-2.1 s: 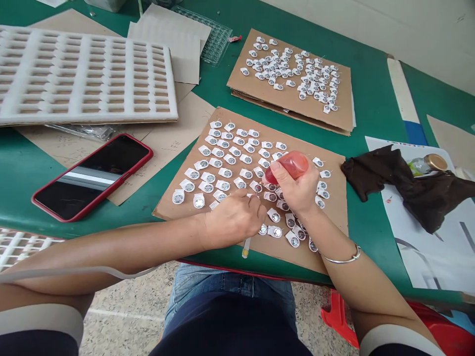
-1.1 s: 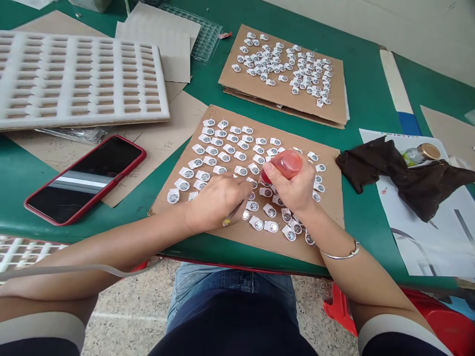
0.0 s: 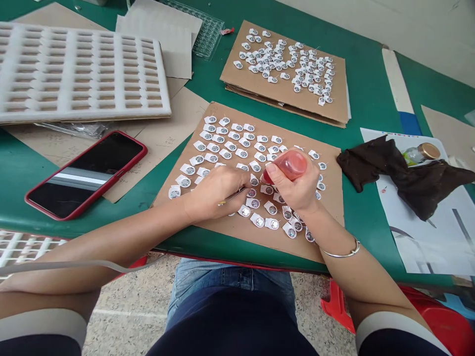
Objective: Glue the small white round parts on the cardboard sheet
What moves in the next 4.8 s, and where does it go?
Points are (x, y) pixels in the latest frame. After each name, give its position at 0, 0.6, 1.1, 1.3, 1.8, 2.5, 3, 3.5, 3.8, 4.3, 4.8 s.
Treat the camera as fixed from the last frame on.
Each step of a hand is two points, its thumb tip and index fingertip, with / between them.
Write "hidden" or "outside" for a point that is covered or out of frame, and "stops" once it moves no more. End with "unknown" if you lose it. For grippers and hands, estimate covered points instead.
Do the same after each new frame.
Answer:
red glue squeeze bottle: (286, 166) (285, 167) (283, 168) (284, 168) (284, 168) (282, 169) (359, 137) (398, 133) (420, 131) (424, 127) (379, 142)
thin metal tweezers with yellow end: (232, 196) (229, 190) (229, 185) (229, 184) (229, 183) (229, 182) (218, 175) (169, 118) (160, 117) stops
cardboard sheet with rows of white round parts: (254, 183) (254, 183) (254, 183) (254, 183) (254, 183) (254, 183) (254, 183) (254, 183) (254, 183) (254, 183) (252, 170)
left hand: (244, 189)/(247, 194) (244, 187)/(248, 191) (243, 185)/(248, 189) (243, 185)/(247, 189) (244, 185)/(250, 188) (244, 184)/(250, 187) (244, 177)/(245, 176) (204, 132)/(195, 128) (200, 134)/(191, 129) (199, 132)/(195, 126) (202, 133)/(197, 128)
right hand: (267, 166)/(276, 166) (265, 167)/(274, 167) (264, 169)/(273, 167) (265, 169)/(273, 167) (265, 168)/(273, 166) (264, 169)/(272, 165) (391, 119)/(357, 137) unknown

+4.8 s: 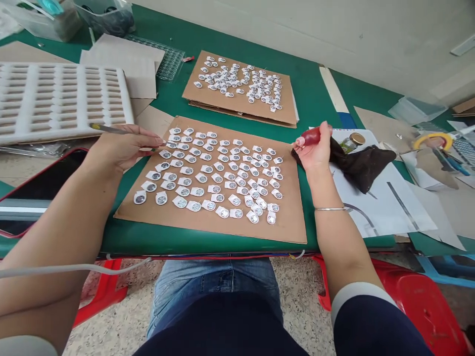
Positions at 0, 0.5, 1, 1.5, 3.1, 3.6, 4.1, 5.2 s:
red glue squeeze bottle: (312, 136) (319, 144) (315, 144) (320, 142) (294, 145) (299, 145) (305, 144) (307, 142)
thin metal tweezers with yellow end: (122, 132) (113, 131) (110, 130) (112, 126) (48, 133) (127, 120) (225, 132) (262, 160)
cardboard sheet with rows of white round parts: (219, 173) (223, 179) (220, 175) (223, 171) (199, 194) (228, 185) (230, 194) (242, 171)
left hand: (165, 144)/(159, 140) (157, 140)/(152, 137) (152, 139)/(146, 135) (149, 138)/(147, 134) (118, 147)/(109, 143) (160, 128)/(153, 127) (242, 143)/(239, 142) (274, 163)/(274, 165)
right hand: (329, 121)/(312, 132) (337, 134)/(319, 141) (332, 133)/(318, 140) (333, 132)/(319, 139) (304, 132)/(299, 140) unknown

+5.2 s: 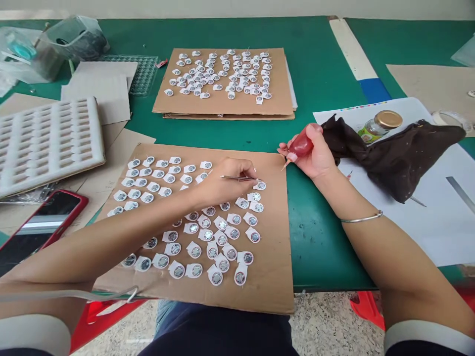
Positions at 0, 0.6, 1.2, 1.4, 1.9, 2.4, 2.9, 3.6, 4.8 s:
red glue squeeze bottle: (302, 144) (305, 146) (306, 143) (307, 142) (283, 162) (278, 165) (279, 165) (280, 164) (284, 164)
thin metal tweezers with yellow end: (238, 179) (233, 190) (239, 196) (243, 208) (240, 233) (240, 236) (240, 236) (241, 236) (239, 226)
left hand: (255, 182)/(255, 183) (253, 190)/(254, 190) (252, 194)/(254, 197) (251, 198)/(252, 206) (254, 204)/(249, 212) (254, 205)/(250, 212) (255, 205)/(251, 212) (254, 206)/(251, 213) (251, 202)/(247, 212)
right hand: (311, 125)/(305, 139) (317, 124)/(305, 138) (318, 123)/(308, 137) (318, 122)/(309, 137) (265, 164)/(275, 165) (263, 165)/(270, 171) (264, 164)/(270, 171) (265, 164)/(271, 169) (265, 166)/(277, 168)

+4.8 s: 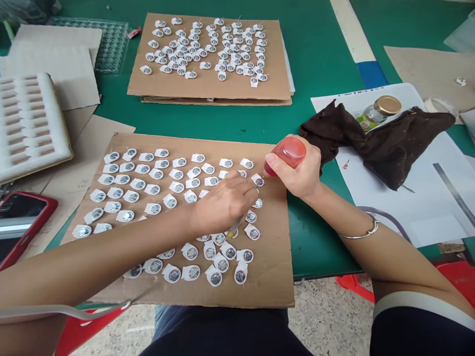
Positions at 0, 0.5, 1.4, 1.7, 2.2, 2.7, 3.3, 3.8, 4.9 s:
red glue squeeze bottle: (286, 155) (286, 159) (294, 169) (312, 173) (299, 174) (298, 173) (298, 174) (295, 175) (291, 175)
thin metal tweezers with yellow end: (237, 222) (235, 204) (238, 180) (236, 179) stops
left hand: (249, 197)/(245, 207) (248, 193)/(251, 199) (250, 185)/(252, 189) stops
right hand: (264, 157)/(277, 159) (264, 163)/(277, 162) (271, 174)/(284, 162) (289, 171)/(296, 165) (279, 174)/(288, 173) (275, 176)/(286, 173) (276, 176)/(285, 172) (273, 178)/(282, 173) (270, 178)/(278, 172)

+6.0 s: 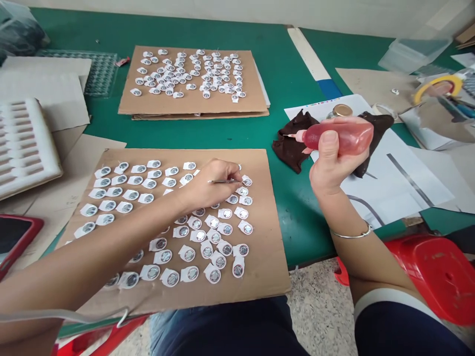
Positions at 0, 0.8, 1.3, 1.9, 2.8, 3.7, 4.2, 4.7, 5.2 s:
red glue squeeze bottle: (335, 137) (319, 149) (276, 156) (262, 170) (259, 169) (260, 168) (263, 166) (265, 172) (270, 178)
thin metal tweezers with yellow end: (225, 182) (219, 201) (227, 222) (231, 247) (232, 246) (232, 247) (231, 241) (227, 215) (223, 195)
left hand: (240, 184)/(242, 188) (233, 199)/(236, 201) (233, 205)/(235, 213) (239, 210)/(235, 222) (239, 211)/(235, 223) (239, 209)/(235, 223) (235, 209)/(233, 221) (233, 203)/(236, 210) (232, 196)/(238, 200)
right hand: (325, 135)/(336, 123) (316, 146)/(311, 139) (264, 156)/(268, 151) (243, 172)/(254, 171) (242, 171)/(253, 171) (244, 168)/(254, 170) (246, 168)/(257, 168) (247, 177)/(257, 173) (250, 187)/(260, 167)

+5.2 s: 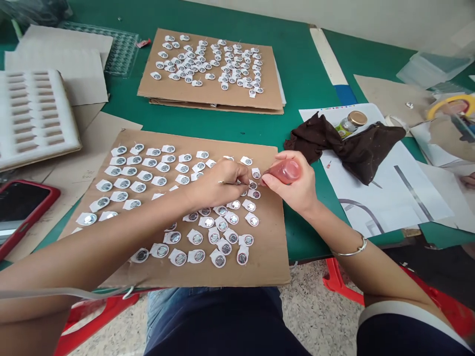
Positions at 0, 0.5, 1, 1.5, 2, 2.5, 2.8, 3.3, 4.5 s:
red glue squeeze bottle: (284, 172) (294, 177) (288, 177) (288, 178) (287, 180) (287, 180) (285, 181) (282, 180) (306, 168)
thin metal tweezers with yellow end: (235, 184) (232, 183) (232, 184) (231, 184) (233, 183) (232, 183) (233, 183) (233, 183) (234, 204)
left hand: (243, 186)/(248, 190) (245, 186)/(249, 189) (244, 187)/(248, 190) (243, 187)/(248, 190) (244, 188)/(250, 191) (243, 188)/(250, 192) (243, 187)/(250, 191) (242, 188)/(250, 191) (247, 201)/(252, 204)
right hand: (263, 178)/(275, 161) (277, 176)/(283, 172) (271, 176)/(278, 172) (270, 178)/(278, 174) (270, 180)/(277, 177) (270, 180)/(277, 178) (269, 180)/(275, 176) (265, 181)/(272, 176) (303, 159)/(296, 163)

